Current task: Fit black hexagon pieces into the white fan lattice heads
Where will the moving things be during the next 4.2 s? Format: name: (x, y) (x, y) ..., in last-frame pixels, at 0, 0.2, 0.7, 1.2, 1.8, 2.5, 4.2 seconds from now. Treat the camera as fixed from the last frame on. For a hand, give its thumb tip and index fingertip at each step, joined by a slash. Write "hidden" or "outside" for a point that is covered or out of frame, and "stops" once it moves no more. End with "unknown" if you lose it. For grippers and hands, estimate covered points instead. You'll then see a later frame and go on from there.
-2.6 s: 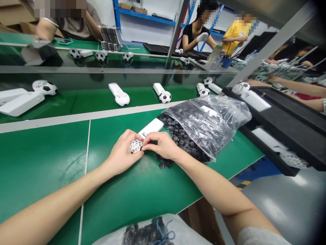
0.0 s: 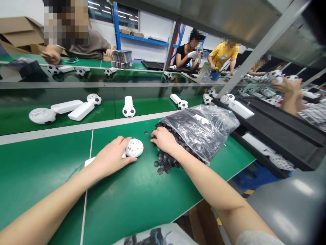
white handheld fan with soccer-ball head: (128, 150) (129, 150) (129, 148) (129, 148) (129, 147) (126, 155) (120, 158)
left hand: (136, 157)/(133, 139) (136, 157)/(133, 140) (134, 155)/(132, 136) (136, 154)/(135, 136) (136, 155)/(135, 137) (135, 149)/(135, 133) (106, 173)/(102, 147)
right hand: (152, 140)/(153, 138) (153, 142)/(153, 140) (142, 148)/(140, 149) (136, 152)/(139, 148) (137, 153)/(135, 140) (144, 139)/(143, 134) (146, 148)/(145, 148)

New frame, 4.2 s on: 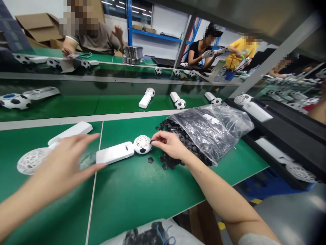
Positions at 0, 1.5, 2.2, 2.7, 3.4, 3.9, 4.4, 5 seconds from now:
white handheld fan with soccer-ball head: (127, 150) (140, 141) (139, 139) (140, 136) (128, 131) (134, 138) (138, 139) (138, 140)
left hand: (114, 162)/(112, 137) (150, 152)/(147, 136) (150, 158)/(150, 137) (142, 154)/(151, 140) (130, 146)/(133, 134) (131, 154)/(140, 143) (138, 159)/(144, 141) (138, 156)/(144, 141)
right hand: (153, 142)/(152, 142) (149, 149)/(149, 137) (160, 128)/(159, 127) (157, 130)/(157, 128) (146, 137)/(145, 136) (148, 143)/(146, 142) (141, 154)/(139, 155) (144, 157)/(147, 156)

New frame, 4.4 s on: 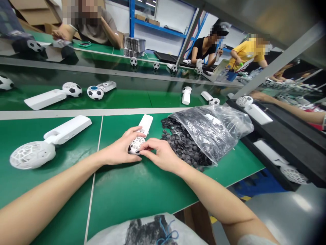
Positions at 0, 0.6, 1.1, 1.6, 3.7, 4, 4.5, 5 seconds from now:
white handheld fan with soccer-ball head: (140, 137) (140, 138) (144, 138) (142, 139) (175, 100) stops
white handheld fan with soccer-ball head: hidden hidden hidden hidden (68, 108) (122, 150) (135, 145) (136, 144)
left hand: (139, 157)/(146, 138) (139, 154)/(146, 138) (138, 154)/(144, 139) (143, 153)/(143, 138) (87, 125)/(84, 116) (118, 169)/(136, 150) (148, 156)/(142, 138) (141, 150)/(139, 131)
right hand: (142, 151)/(141, 153) (145, 155)/(148, 153) (152, 151)/(148, 150) (142, 149)/(139, 151) (163, 143)/(159, 142) (167, 142)/(162, 141) (162, 139)/(160, 140) (155, 139)/(154, 138)

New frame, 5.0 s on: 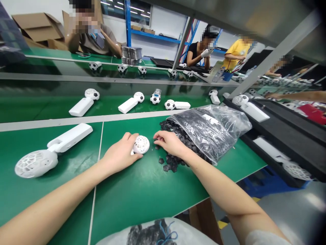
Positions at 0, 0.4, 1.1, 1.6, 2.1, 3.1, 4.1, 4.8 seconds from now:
white handheld fan with soccer-ball head: (136, 147) (135, 145) (135, 145) (139, 143) (136, 142) (135, 141) (140, 139) (141, 138)
left hand: (141, 153)/(138, 135) (139, 153)/(140, 134) (145, 152)/(141, 136) (144, 152)/(143, 138) (131, 145)/(147, 137) (147, 153)/(144, 136) (144, 155)/(149, 140) (146, 153)/(149, 142)
right hand: (155, 142)/(153, 140) (151, 143)/(147, 140) (145, 150)/(146, 150) (145, 146)/(146, 137) (164, 134)/(163, 134) (147, 151)/(149, 151) (154, 147)/(153, 148) (148, 151)/(151, 150)

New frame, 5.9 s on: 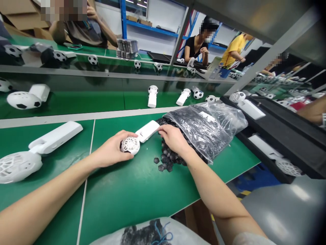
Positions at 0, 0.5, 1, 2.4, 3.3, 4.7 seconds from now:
white handheld fan with soccer-ball head: (139, 139) (139, 140) (135, 139) (131, 95) stops
white handheld fan with soccer-ball head: (29, 97) (29, 97) (29, 97) (113, 124) (132, 142) (134, 146)
left hand: (133, 154)/(137, 138) (139, 155)/(141, 140) (137, 151)/(141, 141) (117, 139)/(120, 125) (143, 151)/(137, 131) (133, 150)/(143, 134)
right hand: (160, 132)/(157, 131) (140, 150)/(136, 152) (136, 149)/(139, 146) (157, 134)/(155, 131) (144, 145)/(141, 148) (157, 123)/(156, 122)

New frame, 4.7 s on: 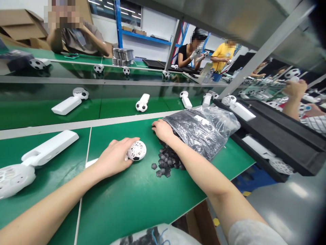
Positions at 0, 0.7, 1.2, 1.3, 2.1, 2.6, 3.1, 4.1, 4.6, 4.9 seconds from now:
white handheld fan with soccer-ball head: (130, 153) (126, 142) (124, 143) (124, 143) (128, 144) (130, 143) (130, 145) (129, 146) (126, 145) (124, 144)
left hand: (131, 156)/(140, 140) (121, 148)/(134, 135) (138, 157)/(136, 135) (138, 157)/(136, 135) (139, 157)/(136, 138) (142, 160)/(141, 139) (140, 161)/(140, 140) (135, 162)/(141, 141) (143, 159)/(141, 144) (140, 157)/(141, 146)
right hand: (153, 128)/(152, 127) (152, 139)/(152, 138) (145, 142)/(143, 143) (140, 147)/(140, 149) (146, 139)/(147, 137) (152, 140)/(151, 140) (151, 146)/(149, 143) (153, 145)/(148, 145) (141, 152)/(141, 152) (138, 155)/(141, 152)

